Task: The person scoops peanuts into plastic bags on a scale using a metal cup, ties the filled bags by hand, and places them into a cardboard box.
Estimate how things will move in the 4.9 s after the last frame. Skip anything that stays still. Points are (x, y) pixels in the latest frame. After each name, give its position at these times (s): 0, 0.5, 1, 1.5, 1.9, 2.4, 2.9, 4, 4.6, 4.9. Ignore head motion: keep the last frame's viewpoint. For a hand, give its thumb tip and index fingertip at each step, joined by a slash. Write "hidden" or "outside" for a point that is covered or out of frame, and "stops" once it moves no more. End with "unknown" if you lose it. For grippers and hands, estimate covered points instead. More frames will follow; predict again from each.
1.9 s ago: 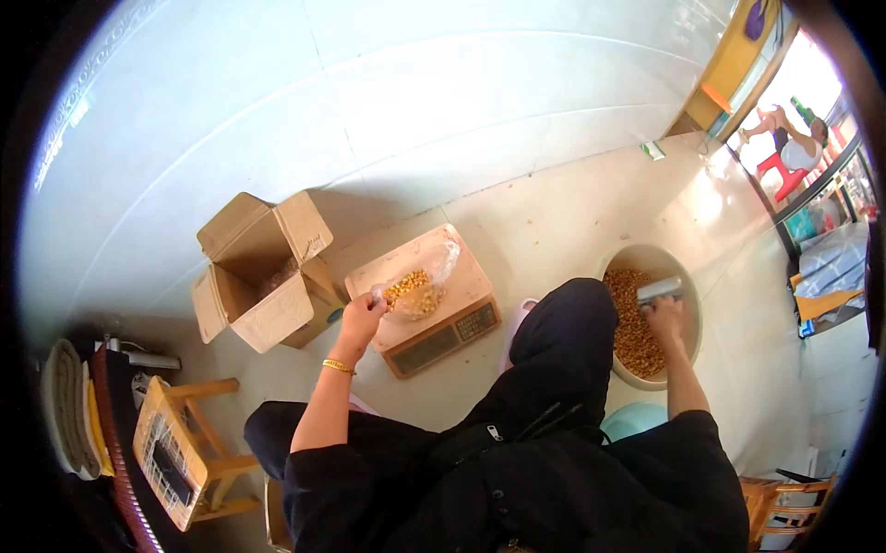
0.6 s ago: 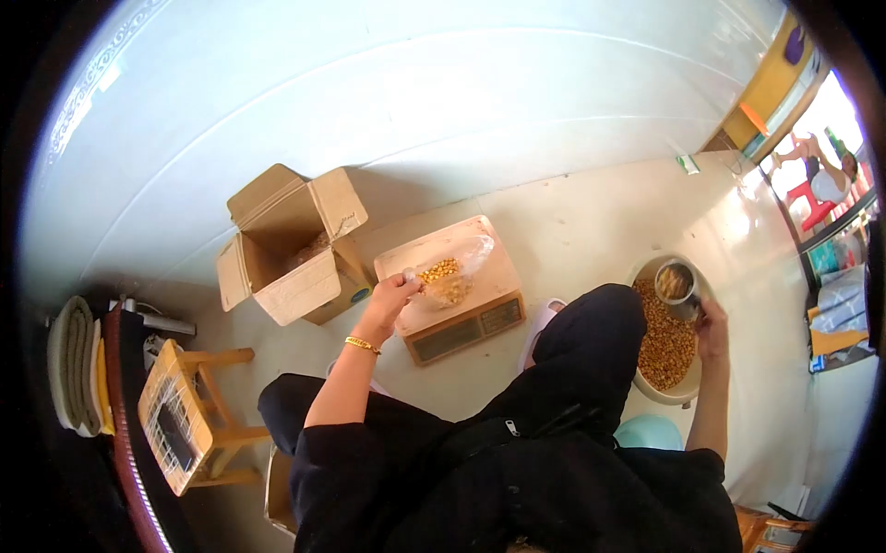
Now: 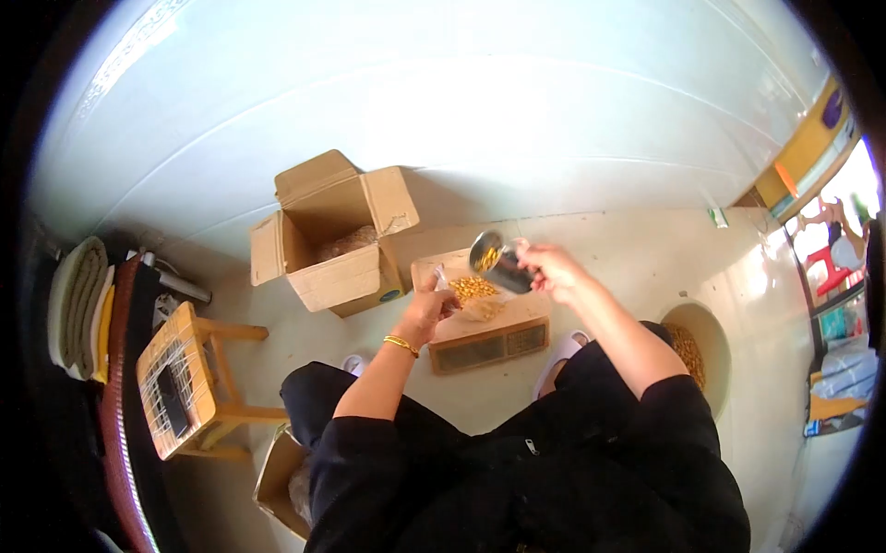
metal cup: (500, 261) (491, 263) (492, 269) (505, 257) (503, 252) (509, 251) (512, 242) (504, 251) (503, 250) (532, 222)
left hand: (454, 289)/(441, 269) (452, 300)/(439, 276) (436, 294)/(422, 284) (481, 421)/(479, 415) (480, 428)/(477, 425) (489, 427)/(485, 426) stops
right hand: (519, 250)/(523, 263) (486, 287)/(493, 283) (487, 273)/(497, 274) (496, 274)/(506, 272) (501, 267)/(509, 263) (510, 260)/(520, 258) (539, 228)/(541, 243) (507, 253)/(518, 256) (515, 244)/(522, 250) (557, 211)/(559, 224)

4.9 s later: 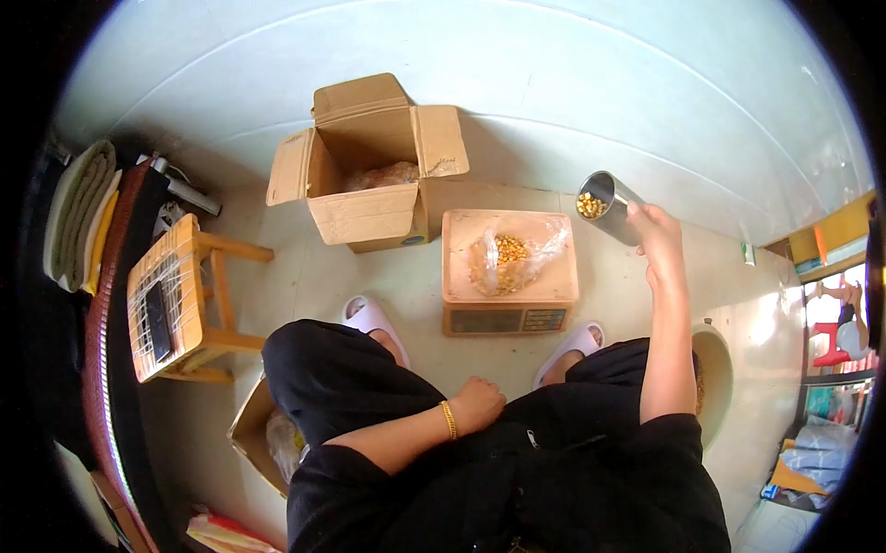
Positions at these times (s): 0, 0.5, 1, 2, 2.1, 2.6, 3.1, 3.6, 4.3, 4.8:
metal cup: (611, 209) (581, 224) (573, 218) (560, 222) (562, 224) (726, 284) (698, 362) (673, 409) stops
clear plastic bag of peanuts: (508, 259) (508, 259) (508, 259) (508, 259) (508, 259) (508, 259) (508, 259) (524, 254) (503, 251) (523, 249)
left hand: (494, 407)/(489, 405) (492, 406)/(490, 404) (495, 405)/(491, 403) (495, 404)/(491, 402) (495, 404)/(491, 401) (496, 404)/(493, 402) (495, 403)/(494, 398) (531, 290)/(545, 272) (458, 229)/(457, 226) (529, 241)/(521, 239)
right hand: (632, 204)/(628, 218) (582, 229)/(589, 233) (570, 223)/(580, 227) (570, 217)/(574, 224) (574, 214)/(576, 226) (758, 300)/(749, 301) (657, 409)/(660, 413) (689, 257)/(686, 251) (581, 243)/(579, 242) (526, 257)/(519, 245)

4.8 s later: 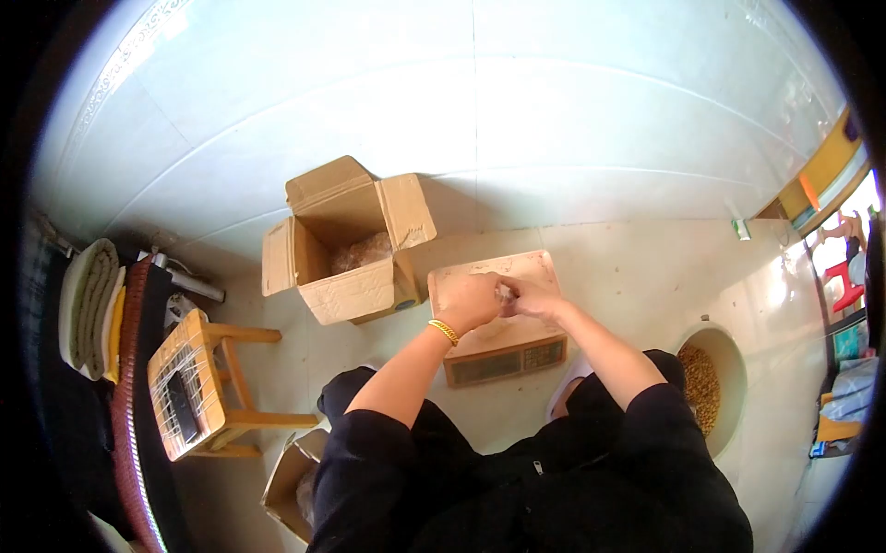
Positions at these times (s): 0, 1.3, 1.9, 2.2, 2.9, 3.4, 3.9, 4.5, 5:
clear plastic bag of peanuts: (505, 294) (509, 309) (490, 319) (492, 315) (488, 312) (501, 310) stops
left hand: (498, 293)/(492, 292) (509, 309)/(510, 298) (494, 298)/(499, 301) (478, 291)/(483, 296) (481, 283)/(484, 290) (492, 308)/(503, 296) (499, 308)/(494, 307) stops
right hand: (501, 307)/(494, 296) (515, 294)/(515, 296) (505, 303)/(501, 292) (512, 300)/(511, 295) (504, 289)/(498, 291) (496, 307)/(497, 309) (505, 308)/(506, 301) (507, 306)/(505, 306) (511, 313)/(512, 300)

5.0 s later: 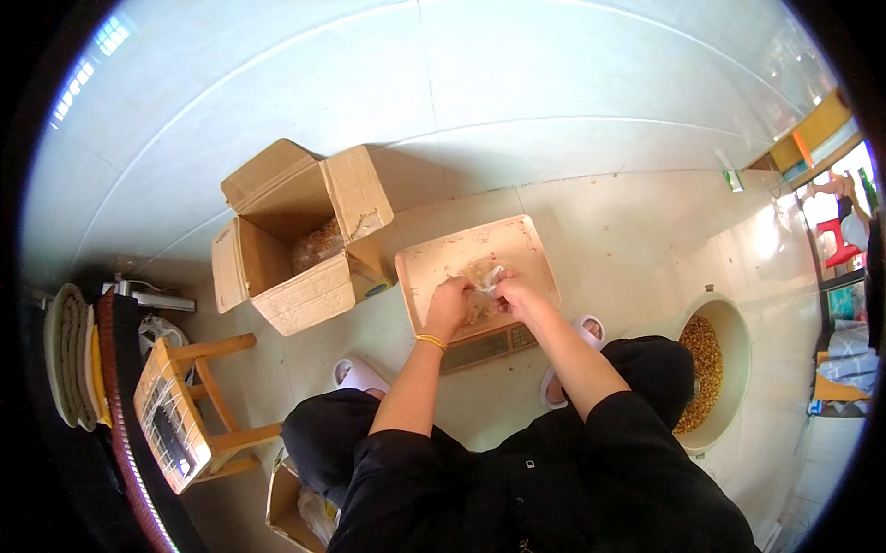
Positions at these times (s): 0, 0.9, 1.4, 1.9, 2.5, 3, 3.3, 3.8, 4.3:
clear plastic bag of peanuts: (480, 289) (484, 280) (476, 291) (264, 236) (310, 241) (315, 249) stops
left hand: (471, 292)/(474, 287) (495, 301)/(496, 273) (461, 275)/(464, 267) (251, 190)/(251, 180) (293, 224)/(283, 213) (221, 349)/(214, 330) (272, 471)/(270, 463) (350, 476)/(347, 472) (293, 511)/(293, 503)
right hand: (492, 295)/(492, 280) (510, 265)/(508, 260) (576, 333)/(573, 323) (566, 338)/(563, 327) (549, 319)/(550, 309) (558, 332)/(555, 322) (617, 324)/(606, 300) (655, 365)/(655, 352) (648, 368)/(648, 358)

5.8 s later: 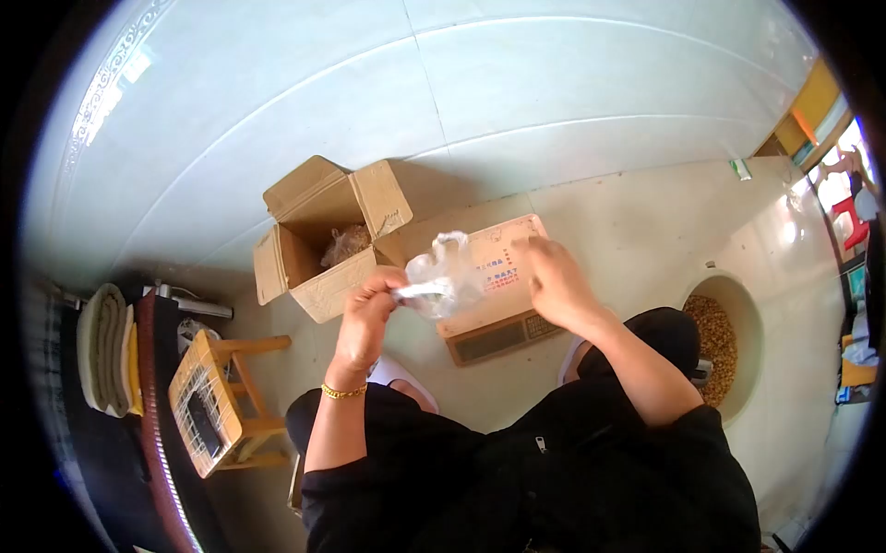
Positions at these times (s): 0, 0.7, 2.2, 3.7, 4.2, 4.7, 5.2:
metal cup: (702, 371) (702, 371) (702, 371) (732, 331) (693, 362) (688, 360) (720, 340)
clear plastic bag: (443, 278) (465, 287) (466, 287) (488, 297) stops
left hand: (394, 298)/(404, 290) (429, 314)/(426, 309) (468, 309)/(475, 269) (464, 296)/(457, 263) (473, 295)/(467, 263) stops
right hand: (534, 279)/(517, 241) (513, 284)/(511, 273) (490, 298)/(486, 278) (719, 349)/(723, 347) (677, 368)/(684, 370) (703, 365)/(700, 374) (744, 349)/(738, 357)

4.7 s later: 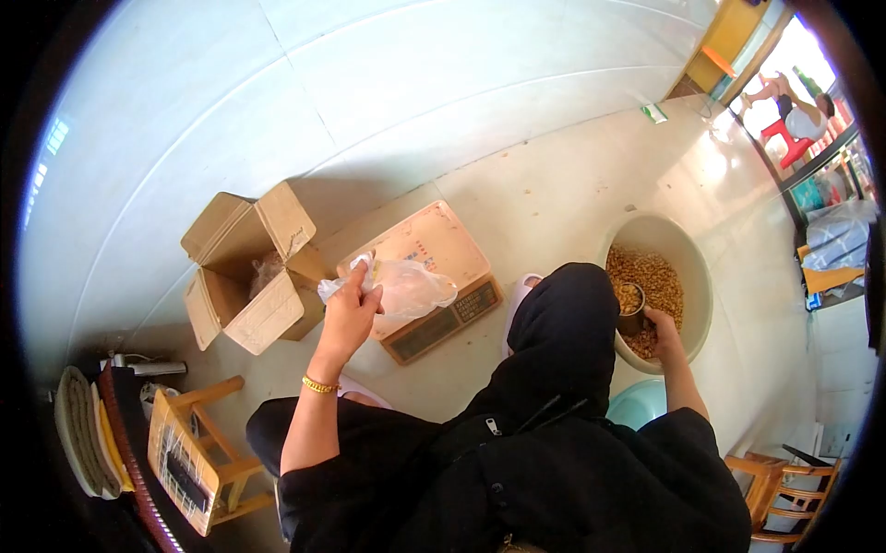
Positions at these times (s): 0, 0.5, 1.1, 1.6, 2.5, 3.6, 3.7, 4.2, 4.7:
metal cup: (629, 307) (656, 279) (421, 244) (428, 256) (436, 258) (433, 250) stops
left hand: (377, 292)/(367, 263) (374, 290)/(363, 261) (351, 274)/(349, 243) (375, 290)/(375, 271) (384, 302)/(393, 300) (388, 300)/(397, 301) stops
right hand: (645, 308)/(644, 317) (685, 282)/(681, 292) (469, 233)/(472, 245) (426, 259)/(437, 262) (430, 276)/(440, 273) (439, 270)/(441, 267) (438, 267)/(437, 265) (433, 276)/(438, 269) (432, 272)/(441, 268)

